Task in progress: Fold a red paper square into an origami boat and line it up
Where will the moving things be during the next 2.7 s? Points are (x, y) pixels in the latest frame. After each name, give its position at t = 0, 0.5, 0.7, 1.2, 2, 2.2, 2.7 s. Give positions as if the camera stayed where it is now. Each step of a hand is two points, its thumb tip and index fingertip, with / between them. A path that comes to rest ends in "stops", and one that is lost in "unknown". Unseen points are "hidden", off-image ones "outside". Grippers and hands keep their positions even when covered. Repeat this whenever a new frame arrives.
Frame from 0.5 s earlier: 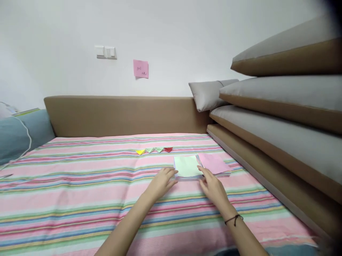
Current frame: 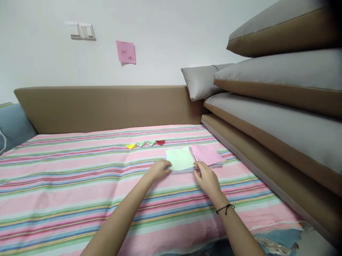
light green paper sheet: (180, 159) (178, 150) (168, 161) (157, 226) (160, 209) stops
left hand: (172, 170)/(173, 167) (164, 151)/(166, 153) (149, 165)/(153, 166) (131, 255)/(141, 249) (143, 218)/(140, 207) (141, 216)/(137, 204) (141, 218)/(142, 209)
right hand: (197, 170)/(193, 165) (199, 170)/(196, 165) (196, 173)/(194, 165) outside/(169, 227) (173, 214)/(178, 223) (173, 212)/(178, 220) (175, 211)/(179, 209)

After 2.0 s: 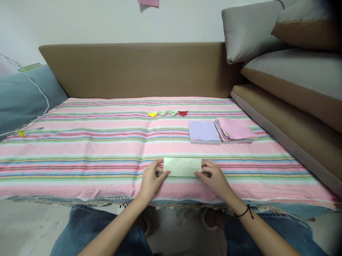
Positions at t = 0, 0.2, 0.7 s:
right hand: (195, 171)/(200, 179) (195, 171)/(200, 177) (197, 170)/(201, 169)

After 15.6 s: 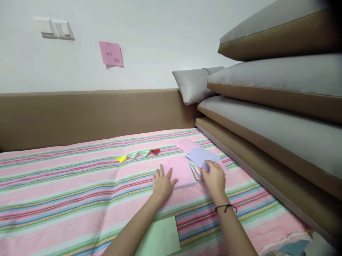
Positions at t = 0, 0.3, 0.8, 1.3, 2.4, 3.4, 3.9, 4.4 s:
lavender paper sheet: (202, 156) (202, 157) (198, 156) (175, 170) (163, 165) stops
pink paper sheet: (177, 173) (177, 172) (175, 172) (177, 184) hidden hidden hidden hidden
pink paper sheet: (186, 145) (186, 145) (186, 145) (186, 145) (186, 145) (189, 144) (187, 140) (185, 159)
left hand: (177, 179)/(171, 168) (192, 189)/(189, 172) (188, 175)/(188, 168) (168, 170)/(162, 160) (189, 166)/(187, 156) (183, 148)/(186, 146) (181, 141)/(182, 141) (178, 166)/(178, 167)
right hand: (204, 168)/(204, 163) (202, 171)/(201, 168) (199, 165)/(196, 165) (192, 175)/(191, 172) (209, 172)/(202, 172) (202, 171)/(199, 165) stops

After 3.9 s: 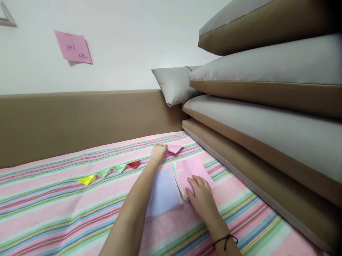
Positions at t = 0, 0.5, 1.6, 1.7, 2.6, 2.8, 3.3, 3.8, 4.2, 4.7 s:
pink paper sheet: (173, 149) (167, 178) (163, 192) stops
left hand: (166, 150)/(167, 149) (158, 189)/(159, 189) (157, 195)/(147, 185) (157, 195)/(145, 186) (158, 194)/(145, 185) (156, 194)/(145, 185) (154, 194)/(145, 183) (157, 195)/(148, 185) (166, 199)/(173, 183) (177, 200)/(172, 182)
right hand: (190, 187)/(187, 179) (189, 189)/(188, 180) (179, 180)/(179, 168) stops

